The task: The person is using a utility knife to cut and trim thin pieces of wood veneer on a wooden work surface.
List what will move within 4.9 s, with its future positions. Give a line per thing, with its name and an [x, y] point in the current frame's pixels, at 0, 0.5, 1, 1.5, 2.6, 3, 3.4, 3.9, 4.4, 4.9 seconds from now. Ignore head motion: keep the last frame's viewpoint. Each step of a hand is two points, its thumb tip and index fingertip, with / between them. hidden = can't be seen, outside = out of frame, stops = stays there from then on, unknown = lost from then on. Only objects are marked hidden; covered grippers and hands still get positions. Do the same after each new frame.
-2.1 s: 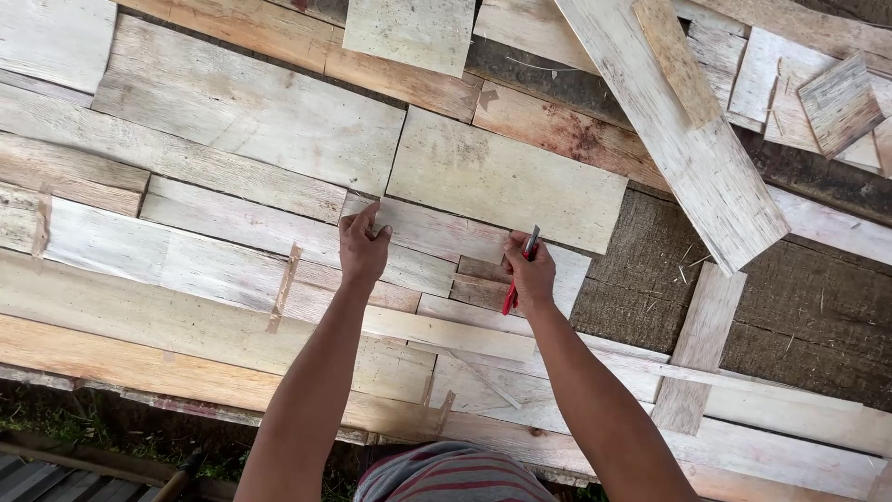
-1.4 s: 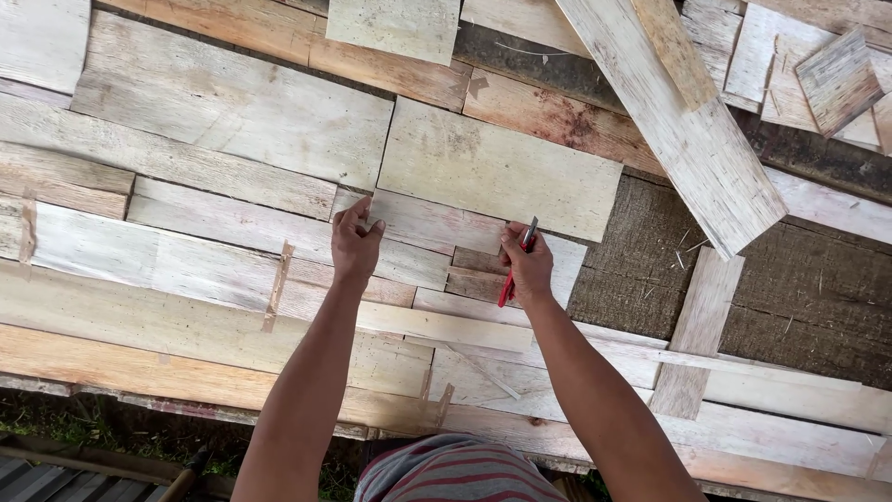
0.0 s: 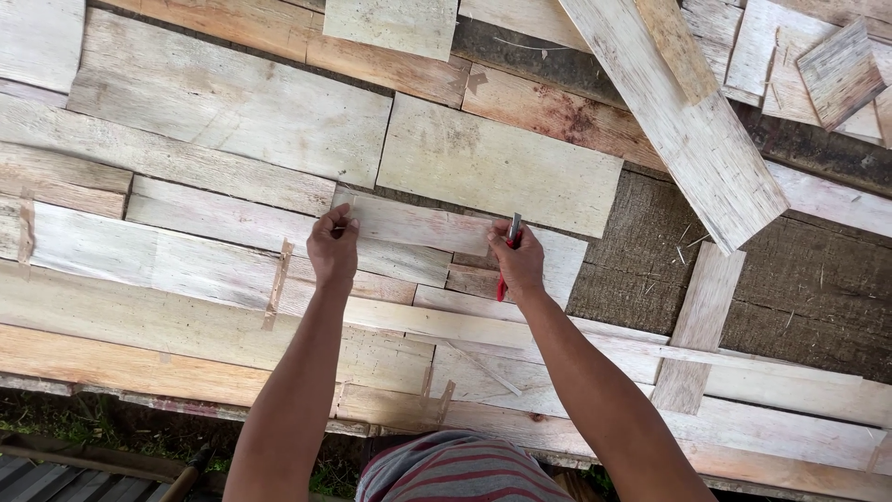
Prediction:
red utility knife: [509, 257] [505, 254] [513, 253] [513, 254] [514, 253] [513, 253] [478, 261] stops
pale pinkish veneer strip: [415, 224] [418, 225] [432, 220] [434, 221] [436, 220] [437, 220] [435, 218] [437, 219] [440, 221] [432, 219]
left hand: [357, 223]/[348, 208] [360, 218]/[350, 204] [377, 216]/[367, 201] [379, 218]/[368, 201] [410, 230]/[386, 193] [413, 242]/[432, 215] [422, 233]/[435, 212] stops
right hand: [490, 235]/[498, 224] [487, 232]/[494, 224] [503, 229]/[511, 224] [501, 229]/[510, 223] [501, 227]/[509, 222] [500, 226]/[510, 221] [469, 235]/[474, 239] [479, 241]/[488, 251] stops

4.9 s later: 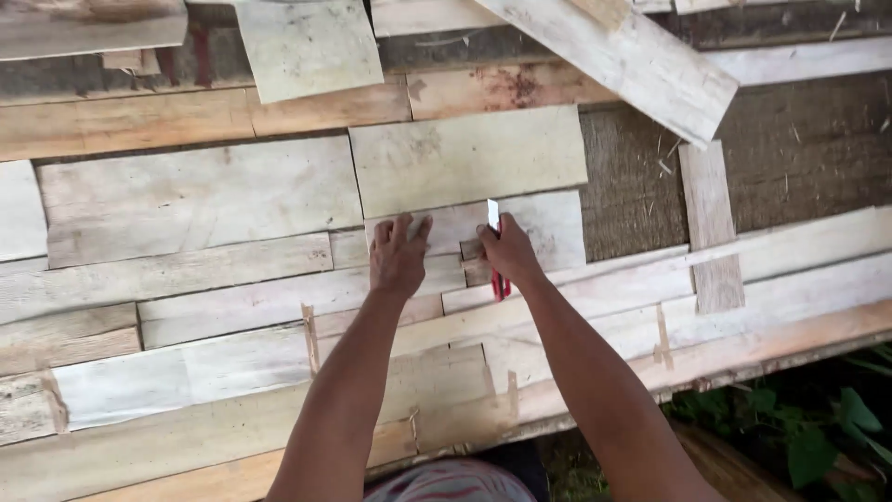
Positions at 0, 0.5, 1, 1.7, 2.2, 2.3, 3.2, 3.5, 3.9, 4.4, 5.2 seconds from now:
red utility knife: [496, 248] [481, 268] [471, 259] [476, 251] [474, 255] [471, 254] [471, 257] [472, 271] [473, 288] [471, 257] [472, 256]
right hand: [475, 229]/[487, 237] [471, 250]/[477, 259] [461, 257]/[466, 257] [467, 247]/[472, 253] [463, 223]/[468, 236] [461, 223]/[466, 235] [461, 224]/[463, 236] [460, 239]/[466, 253] [465, 261]/[467, 271] [460, 225]/[463, 240] [459, 226]/[458, 243]

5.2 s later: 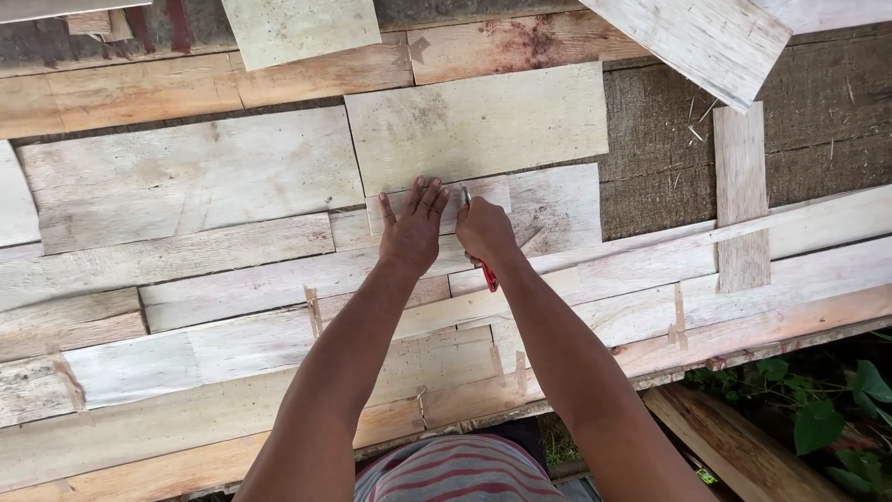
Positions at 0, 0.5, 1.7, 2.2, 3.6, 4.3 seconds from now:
red utility knife: [479, 240] [485, 273] [481, 238] [480, 246] [521, 212] [500, 225]
right hand: [466, 208]/[465, 225] [473, 243]/[476, 259] [462, 203]/[464, 217] [463, 214]/[464, 231] [495, 195]/[506, 194] [477, 221]/[483, 206]

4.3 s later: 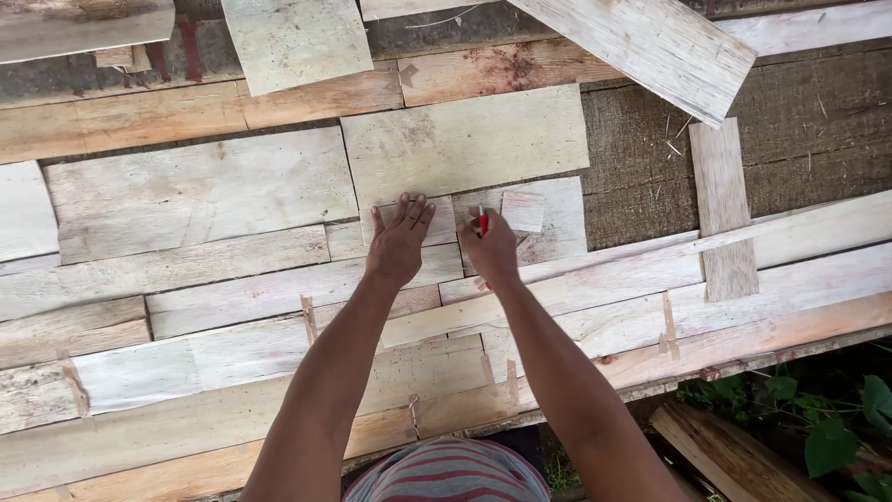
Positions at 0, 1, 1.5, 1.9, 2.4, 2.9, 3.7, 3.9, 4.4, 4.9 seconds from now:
red utility knife: [484, 234] [471, 235] [471, 235] [470, 237] [458, 239] [400, 222] [405, 214] [406, 212] [407, 213] hidden
pale pinkish veneer strip: [408, 224] [404, 224] [405, 225] [404, 226] [401, 224] [395, 227] [395, 223] [396, 223] [391, 224] [371, 236]
left hand: [419, 239]/[432, 208] [428, 241]/[429, 206] [417, 238]/[409, 209] [397, 256]/[382, 235] [400, 259]/[383, 232] [404, 262]/[384, 231] [404, 262]/[385, 231] [404, 263]/[385, 231] [417, 269]/[384, 231] [368, 239]/[364, 242]
right hand: [461, 231]/[468, 217] [449, 238]/[455, 216] [449, 238]/[454, 217] [448, 237]/[452, 217] [434, 220]/[449, 214] [374, 223]/[382, 218] [375, 221]/[383, 216] [375, 220]/[383, 215] [382, 214]/[388, 213] [377, 235]/[385, 238]

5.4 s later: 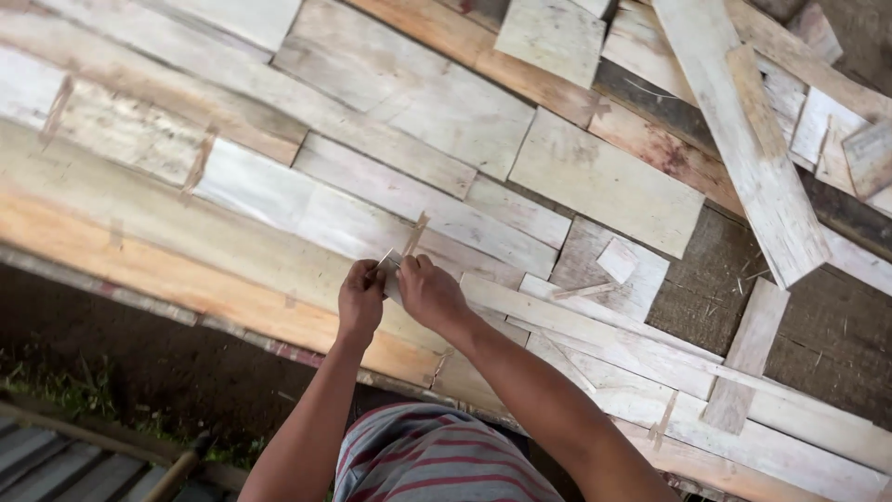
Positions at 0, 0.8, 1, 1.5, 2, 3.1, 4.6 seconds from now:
red utility knife: hidden [358, 379] [356, 379] [354, 376] [358, 382] [378, 386] [371, 378]
pale pinkish veneer strip: [394, 278] [356, 382] [356, 383] [351, 383] [356, 384] stops
left hand: [379, 271]/[380, 268] [340, 378]/[339, 371] [339, 375]/[338, 369] [333, 374]/[336, 373] stops
right hand: [401, 274]/[410, 278] [354, 388]/[368, 377] [353, 384]/[369, 379] [357, 386]/[367, 379] [366, 390]/[372, 383] [382, 392]/[390, 386] [374, 385]/[383, 378]

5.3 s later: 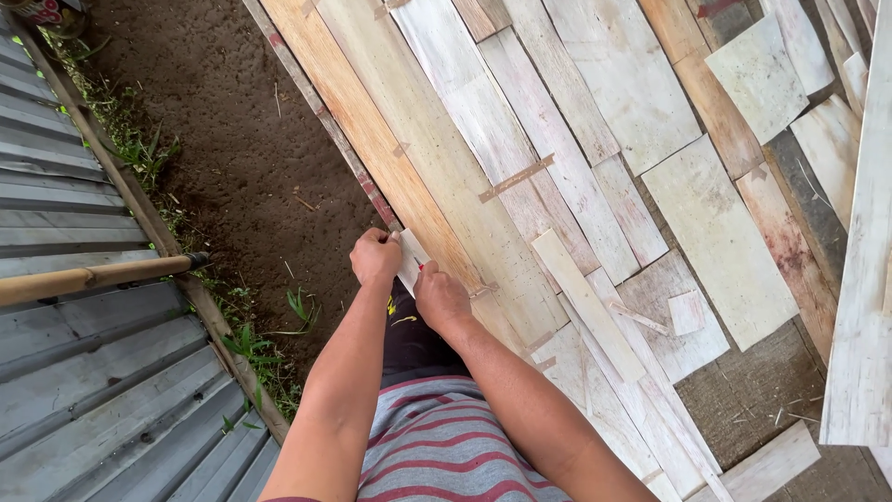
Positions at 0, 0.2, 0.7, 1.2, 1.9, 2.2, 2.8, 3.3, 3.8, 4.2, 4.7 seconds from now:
red utility knife: [421, 266] [426, 273] [429, 276] [440, 293] [454, 313] [456, 317] [459, 326] [510, 308] [572, 305] [570, 300] [576, 283]
pale pinkish veneer strip: [410, 262] [412, 264] [415, 267] [419, 272] [424, 275] [425, 277] [423, 273] [451, 274] [550, 261] [558, 260] [539, 263]
left hand: [396, 236]/[393, 243] [397, 236]/[394, 241] [408, 239]/[396, 242] [409, 238]/[397, 241] [410, 239]/[398, 241] [412, 242]/[399, 245] [406, 237]/[392, 239] [446, 230]/[438, 228] [551, 250]/[547, 242] [563, 251]/[559, 241] [548, 263]/[533, 259]
right hand: [420, 277]/[431, 278] [425, 283]/[435, 284] [428, 285]/[439, 285] [441, 300]/[450, 301] [451, 324]/[464, 324] [454, 328]/[467, 329] [459, 340]/[472, 340] [493, 282]/[495, 282] [554, 270]/[558, 274] [565, 268]/[563, 268] [562, 278]/[566, 274]

